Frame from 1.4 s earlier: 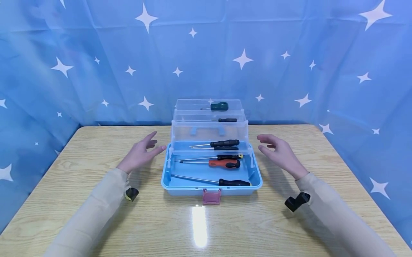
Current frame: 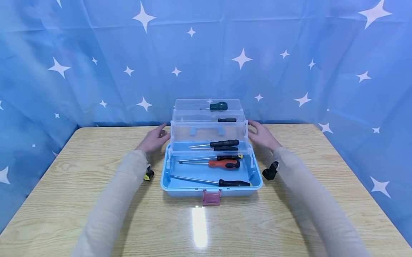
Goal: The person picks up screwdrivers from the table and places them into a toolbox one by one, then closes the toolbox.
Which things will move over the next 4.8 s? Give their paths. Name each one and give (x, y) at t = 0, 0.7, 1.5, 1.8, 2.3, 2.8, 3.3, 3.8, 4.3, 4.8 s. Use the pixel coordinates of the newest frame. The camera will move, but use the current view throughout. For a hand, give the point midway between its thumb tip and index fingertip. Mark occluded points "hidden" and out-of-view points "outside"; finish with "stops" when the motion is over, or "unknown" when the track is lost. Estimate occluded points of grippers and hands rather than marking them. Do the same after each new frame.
left hand: (173, 128) (177, 127) (177, 127) (176, 124) (175, 122) (174, 121) (172, 122) (169, 117) (169, 106) (168, 104)
right hand: (250, 124) (248, 128) (248, 126) (248, 124) (251, 120) (256, 115) (258, 103) (260, 106) (264, 107) (264, 103)

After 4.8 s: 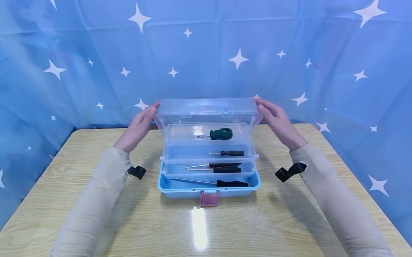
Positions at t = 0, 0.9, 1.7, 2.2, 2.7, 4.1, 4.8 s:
left hand: (164, 105) (165, 126) (173, 136) (173, 138) (175, 141) (181, 134) (181, 134)
right hand: (261, 103) (261, 125) (255, 132) (254, 138) (253, 139) (229, 178) (222, 185)

